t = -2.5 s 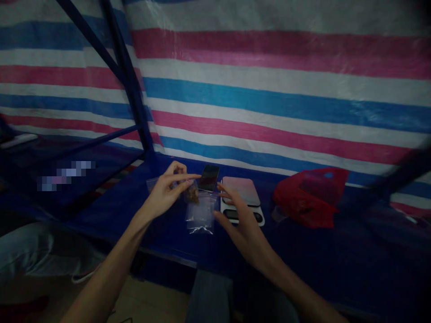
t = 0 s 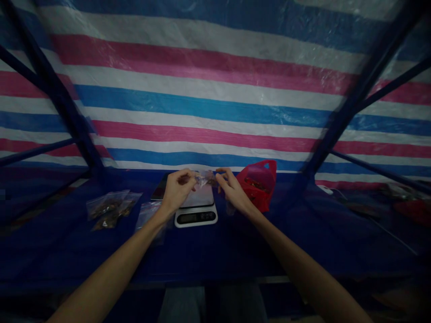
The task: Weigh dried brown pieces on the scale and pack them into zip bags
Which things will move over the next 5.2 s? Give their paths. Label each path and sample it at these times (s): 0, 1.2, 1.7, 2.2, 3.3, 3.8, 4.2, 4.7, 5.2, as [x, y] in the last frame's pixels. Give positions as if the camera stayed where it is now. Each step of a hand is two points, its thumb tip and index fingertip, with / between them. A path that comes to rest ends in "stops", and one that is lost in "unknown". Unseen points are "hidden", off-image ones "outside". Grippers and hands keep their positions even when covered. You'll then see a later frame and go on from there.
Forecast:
small zip bag of brown pieces: [205, 179] [261, 176] [255, 180] [257, 177] [258, 179] [258, 178] [257, 175] [263, 173] [203, 213]
left hand: [198, 179]/[196, 185] [189, 170]/[192, 169] [188, 169]/[191, 168] [186, 168]/[189, 167] [189, 168]/[191, 167] [191, 170]/[193, 168] [189, 170]/[191, 167] [202, 171]/[202, 168] [199, 211]/[194, 220]
right hand: [215, 177]/[214, 173] [264, 175]/[267, 176] [257, 177]/[261, 178] [259, 171]/[260, 175] [257, 172]/[261, 178] [262, 172]/[262, 178] [262, 170]/[260, 176] [269, 166]/[263, 165] [209, 213]/[206, 212]

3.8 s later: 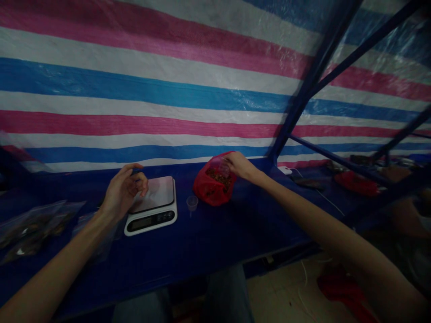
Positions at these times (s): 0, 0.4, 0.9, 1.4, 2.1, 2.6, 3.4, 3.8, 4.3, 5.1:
small zip bag of brown pieces: [223, 169] [222, 166] [225, 164] [147, 222] [80, 239] stops
small zip bag of brown pieces: hidden hidden hidden hidden hidden [28, 240] [158, 169] [165, 190] [159, 203] [163, 195]
left hand: [136, 171]/[142, 168] [133, 171]/[138, 167] [147, 171]/[151, 167] [136, 223]/[136, 231] [75, 206]/[91, 193] [31, 229]/[50, 218] [147, 156]/[155, 160] [165, 185]/[162, 198] [167, 183]/[170, 195] [167, 183]/[164, 188]
right hand: [226, 163]/[225, 169] [225, 161]/[224, 166] [229, 157]/[224, 156] [144, 225]/[150, 220] outside outside [158, 169]/[163, 178] [159, 182]/[168, 189] [151, 196]/[162, 200] [164, 184]/[163, 189]

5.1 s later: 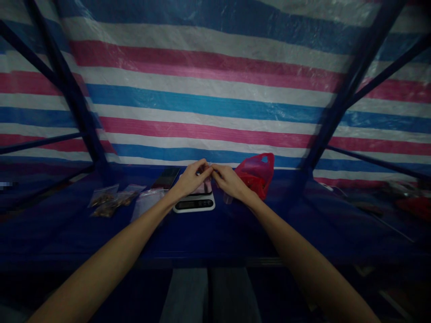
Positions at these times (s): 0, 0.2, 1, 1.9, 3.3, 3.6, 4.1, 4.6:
small zip bag of brown pieces: [208, 179] [208, 176] [210, 170] [214, 165] [223, 155] [266, 159] [257, 165] [256, 166]
left hand: [214, 168]/[210, 174] [213, 169]/[210, 174] [198, 160]/[198, 168] [206, 163]/[201, 161] [191, 151]/[200, 151] [176, 162]/[175, 168] [175, 164]/[172, 170] [173, 163]/[171, 169]
right hand: [210, 170]/[208, 176] [210, 170]/[210, 178] [220, 157]/[215, 162] [215, 163]/[216, 162] [228, 152]/[227, 153] [265, 155]/[268, 154] [253, 166]/[257, 163] [251, 160]/[259, 165]

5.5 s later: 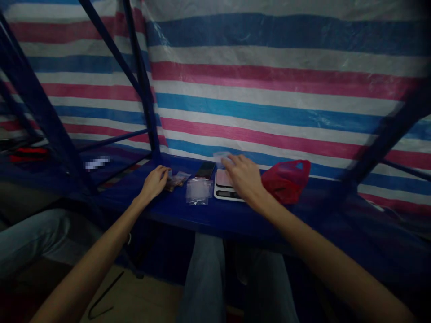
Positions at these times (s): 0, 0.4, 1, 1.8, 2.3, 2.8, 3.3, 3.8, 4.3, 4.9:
small zip bag of brown pieces: [222, 160] [196, 189] [194, 184] stops
small zip bag of brown pieces: [170, 184] [169, 184] [222, 154] [237, 167] [235, 172] [243, 180] [246, 181] [242, 176] [236, 161] [243, 166]
left hand: [170, 171]/[174, 171] [177, 187]/[176, 184] [216, 154]/[215, 162] [236, 167]/[232, 159] [231, 159]/[228, 158] [247, 173]/[243, 181] [244, 174]/[242, 180] [236, 171]/[230, 177] [230, 156]/[226, 164] [235, 161]/[230, 170]
right hand: [231, 167]/[223, 160] [196, 194]/[195, 179] [232, 159]/[235, 142] [239, 168]/[241, 172] [241, 167]/[243, 173] [237, 170]/[240, 175] [239, 168]/[242, 174] [241, 170]/[242, 173] [244, 159]/[241, 160] [248, 164]/[246, 166]

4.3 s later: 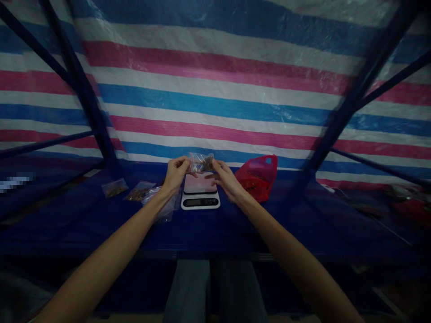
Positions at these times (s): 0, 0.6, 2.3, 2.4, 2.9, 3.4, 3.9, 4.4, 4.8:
small zip bag of brown pieces: [201, 164] [208, 170] hidden [259, 169] [259, 168] [200, 186] [159, 204] [160, 199] [160, 199]
small zip bag of brown pieces: [114, 188] [114, 188] [114, 188] [114, 188] [114, 188] [114, 188] [116, 185] [120, 170] [200, 163]
left hand: [194, 159]/[191, 168] [200, 164]/[196, 175] [194, 159]/[198, 164] [194, 160]/[198, 164] [192, 159]/[196, 164] [186, 177]/[193, 170] [126, 179]/[127, 173] [121, 165]/[127, 167] [194, 153]/[200, 158]

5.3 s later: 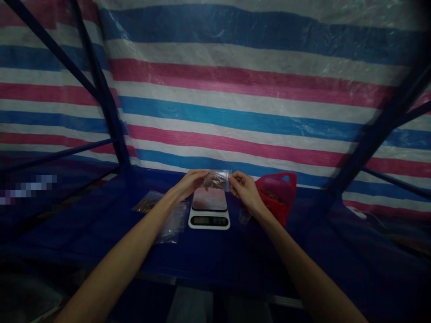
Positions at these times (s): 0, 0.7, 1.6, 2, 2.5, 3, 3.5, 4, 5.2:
small zip bag of brown pieces: [215, 180] [220, 184] [225, 184] [232, 197] [227, 180] [223, 194] [222, 198] [223, 197] [224, 192]
left hand: [210, 174]/[216, 175] [214, 183]/[214, 177] [222, 192]/[220, 190] [231, 203]/[229, 200] [220, 185]/[218, 179] [223, 185]/[219, 192] [225, 188]/[222, 201] [225, 192]/[221, 199] [226, 191]/[226, 175]
right hand: [227, 175]/[231, 183] [231, 180]/[234, 186] [235, 178]/[237, 179] [230, 181]/[230, 185] [238, 176]/[234, 182] [224, 186]/[229, 193] [218, 194]/[223, 197] [222, 189]/[224, 193] [234, 186]/[229, 176]

